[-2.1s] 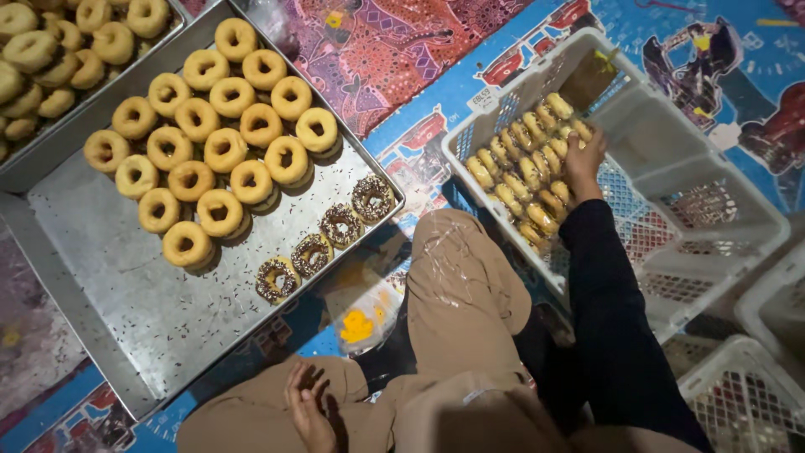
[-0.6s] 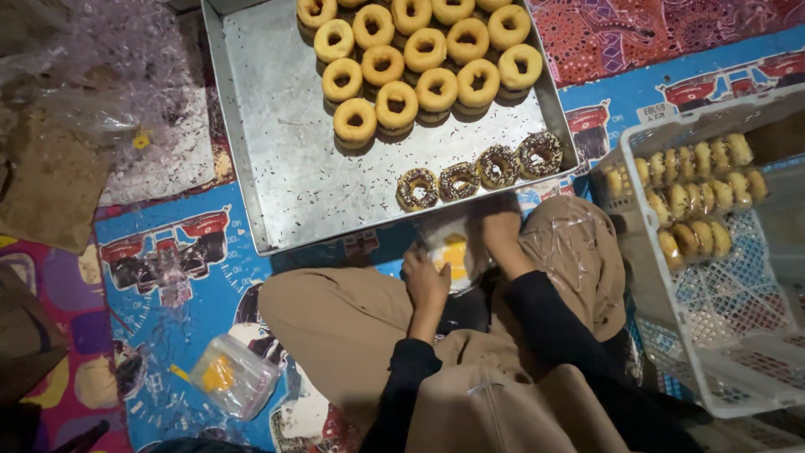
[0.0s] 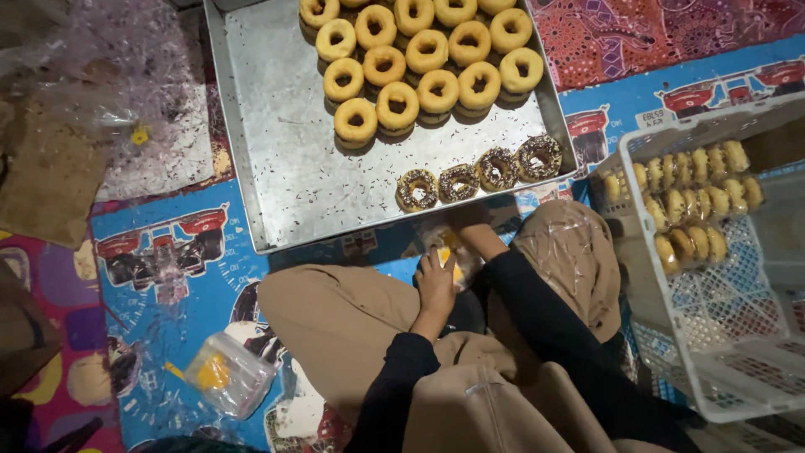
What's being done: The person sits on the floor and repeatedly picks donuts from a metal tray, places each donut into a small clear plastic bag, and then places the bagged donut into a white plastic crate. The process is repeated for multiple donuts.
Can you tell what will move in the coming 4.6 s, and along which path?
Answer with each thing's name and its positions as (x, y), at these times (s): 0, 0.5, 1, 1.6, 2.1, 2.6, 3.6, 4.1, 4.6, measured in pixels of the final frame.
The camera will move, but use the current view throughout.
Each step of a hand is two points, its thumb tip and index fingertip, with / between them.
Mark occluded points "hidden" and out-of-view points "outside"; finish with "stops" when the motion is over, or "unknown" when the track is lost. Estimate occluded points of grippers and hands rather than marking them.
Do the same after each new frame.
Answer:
chocolate sprinkle donut: (416, 191) (416, 191) (416, 191) (416, 191) (413, 184) (408, 257) (409, 306) (354, 337) (358, 299)
small clear bag with yellow logo: hidden (447, 249) (448, 246) (430, 263) (292, 272) (323, 251) (400, 332) (346, 347) (357, 301)
left hand: (458, 287)/(453, 252) (459, 270)/(441, 243) (509, 285)/(514, 265) (415, 274)/(393, 242) (266, 262)/(272, 250) (295, 244)/(309, 229) (405, 345)/(392, 342) (326, 284)/(328, 277) (343, 296)/(334, 299)
right hand: (443, 203)/(436, 182) (447, 211)/(446, 201) (494, 270)/(476, 249) (448, 286)/(444, 249) (431, 191)/(392, 172) (410, 278)/(451, 175) (427, 346)/(410, 325) (455, 288)/(429, 248) (425, 263)/(425, 261)

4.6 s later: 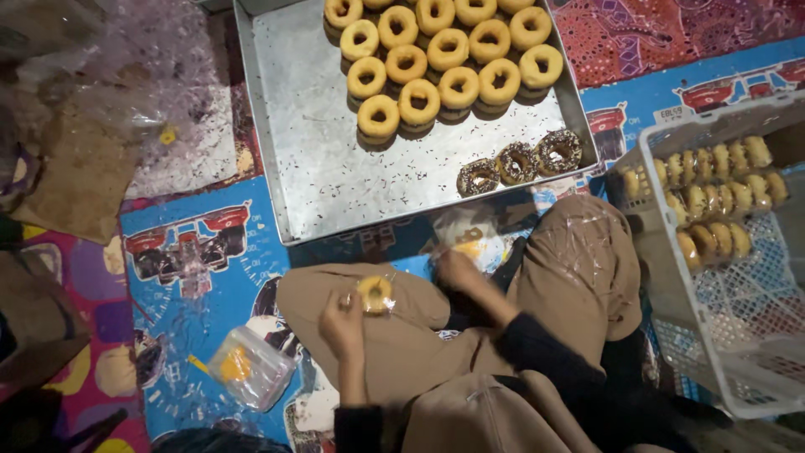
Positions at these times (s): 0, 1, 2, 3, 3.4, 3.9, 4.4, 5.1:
chocolate sprinkle donut: (374, 294) (391, 240) (391, 240) hidden hidden hidden hidden hidden
chocolate sprinkle donut: (478, 179) (478, 179) (478, 179) (431, 230) (402, 235) (406, 269) (446, 300) (364, 293)
small clear bag with yellow logo: (374, 294) (391, 240) (391, 240) hidden hidden hidden hidden hidden
small clear bag with yellow logo: hidden hidden (487, 233) (372, 219) (378, 226) (400, 275) (444, 310) (363, 291)
left hand: (359, 291)/(350, 294) (476, 275)/(464, 247) (514, 261)/(515, 251) (350, 209)/(356, 202) (350, 225)/(352, 212) (378, 261)/(341, 243) (442, 333)/(440, 320) (339, 261)/(338, 264)
right hand: (437, 263)/(438, 261) (467, 229)/(472, 213) (509, 274)/(502, 261) (448, 242)/(474, 163) (423, 250)/(443, 180) (407, 285)/(404, 245) (464, 315)/(454, 299) (391, 276)/(381, 261)

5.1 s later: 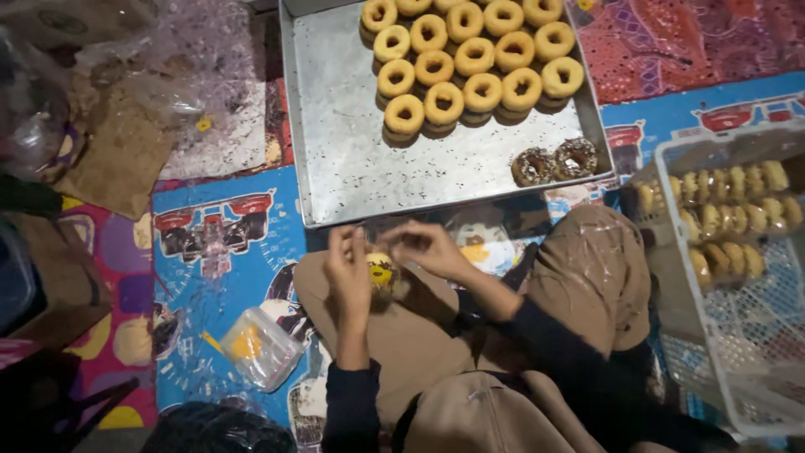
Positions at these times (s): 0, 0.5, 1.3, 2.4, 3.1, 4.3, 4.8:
chocolate sprinkle donut: (380, 271) (398, 245) (419, 230) hidden hidden hidden hidden
chocolate sprinkle donut: (535, 167) (535, 167) (535, 167) (533, 122) (466, 227) (480, 330) (435, 300)
small clear bag with yellow logo: (380, 268) (395, 244) (419, 230) hidden hidden hidden hidden
small clear bag with yellow logo: hidden hidden (549, 243) (387, 212) (403, 218) (483, 319) (435, 302)
left hand: (359, 238)/(358, 242) (381, 250)/(373, 257) (489, 257)/(494, 258) (362, 208)/(373, 200) (380, 217)/(385, 200) (457, 274)/(452, 263) (413, 309)/(415, 303)
right hand: (407, 260)/(398, 245) (458, 239)/(465, 231) (539, 265)/(536, 239) (522, 141)/(560, 95) (474, 247)/(520, 192) (483, 277)/(467, 218) (509, 234)/(505, 212)

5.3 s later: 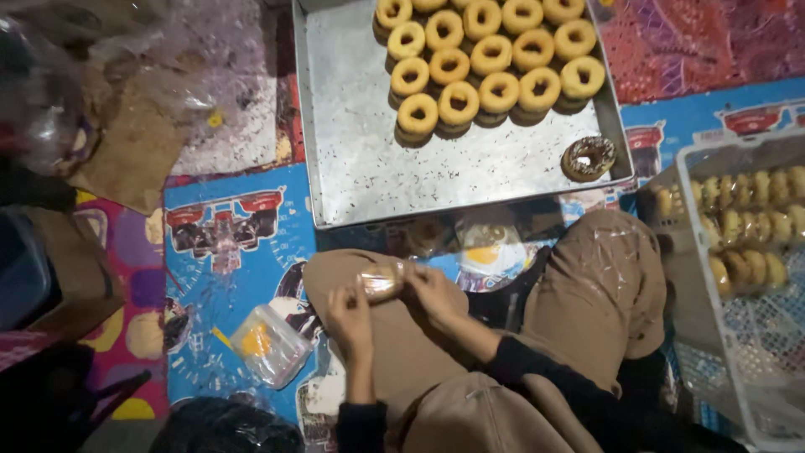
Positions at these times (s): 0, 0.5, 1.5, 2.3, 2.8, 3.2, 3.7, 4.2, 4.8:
chocolate sprinkle donut: (381, 283) (506, 291) outside hidden hidden hidden hidden hidden hidden
chocolate sprinkle donut: (587, 159) (587, 159) (587, 159) (587, 159) (587, 159) (587, 159) (573, 153) (481, 229) (458, 220)
small clear bag with yellow logo: (381, 283) (506, 291) outside hidden hidden hidden hidden hidden hidden
small clear bag with yellow logo: hidden hidden hidden hidden hidden (583, 225) (407, 202) (420, 210) (443, 223)
left hand: (360, 279)/(355, 291) (415, 224)/(399, 227) (613, 364)/(583, 281) (436, 288)/(430, 273) (443, 278)/(438, 264) (548, 263)/(545, 242) (376, 193)/(385, 186) (393, 204)/(403, 178) (404, 213)/(412, 195)
right hand: (402, 274)/(403, 283) (422, 222)/(420, 208) (771, 322)/outside (609, 233)/(621, 220) (508, 222)/(513, 207) (542, 266)/(535, 244) (576, 167)/(573, 122) (477, 255)/(540, 167) (475, 241)/(528, 160)

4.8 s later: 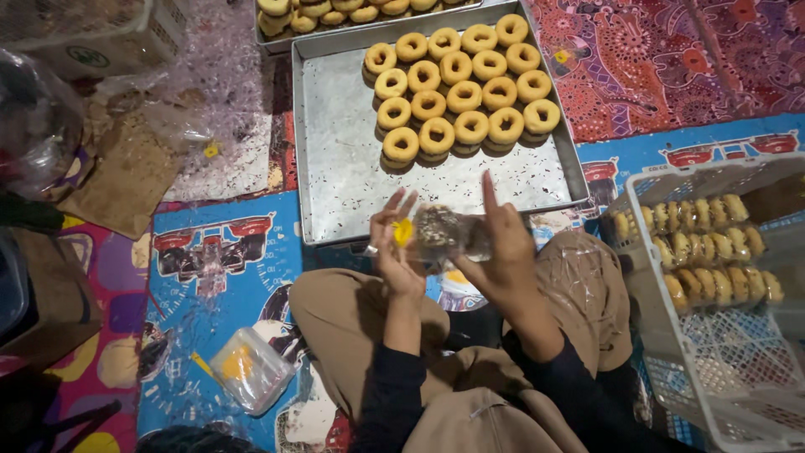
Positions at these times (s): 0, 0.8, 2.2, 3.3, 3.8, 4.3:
chocolate sprinkle donut: (435, 233) (451, 269) (402, 263) hidden hidden hidden
golden donut with sprinkled side: (400, 145) (400, 145) (400, 145) (393, 141) (381, 244) (452, 316)
small clear bag with yellow logo: (421, 234) (449, 266) (402, 261) hidden hidden hidden
small clear bag with yellow logo: hidden hidden hidden (304, 241) (370, 232) (451, 313)
left hand: (385, 225)/(393, 209) (431, 280)/(426, 271) (390, 259)/(383, 260) (274, 238)/(289, 229) (354, 235)/(342, 213) (423, 272)/(419, 260)
right hand: (450, 250)/(495, 175) (460, 268)/(443, 234) (457, 247)/(469, 240) (392, 158)/(383, 133) (398, 255)/(395, 203) (447, 273)/(425, 234)

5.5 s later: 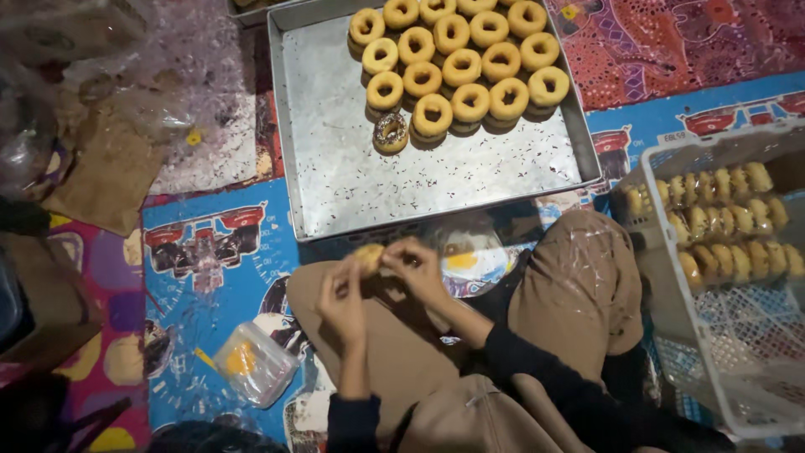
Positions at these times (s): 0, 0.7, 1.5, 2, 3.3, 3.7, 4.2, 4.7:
golden donut with sprinkled side: (433, 115) (433, 115) (433, 115) (429, 119) (456, 289) (464, 304) (387, 283) (416, 263)
small clear bag with yellow logo: hidden hidden (504, 214) (322, 214) (456, 291) (464, 307) (388, 282) (416, 263)
left hand: (359, 267)/(354, 267) (408, 258)/(401, 262) (455, 259)/(458, 231) (295, 211)/(313, 202) (454, 318)/(446, 310) (448, 335)/(448, 324) (365, 284)/(360, 286) (401, 263)/(384, 262)
right hand: (388, 268)/(388, 262) (425, 227)/(420, 202) (474, 264)/(470, 237) (437, 129)/(428, 107) (480, 312)/(471, 301) (476, 318)/(469, 305) (401, 277)/(398, 274) (410, 268)/(428, 262)

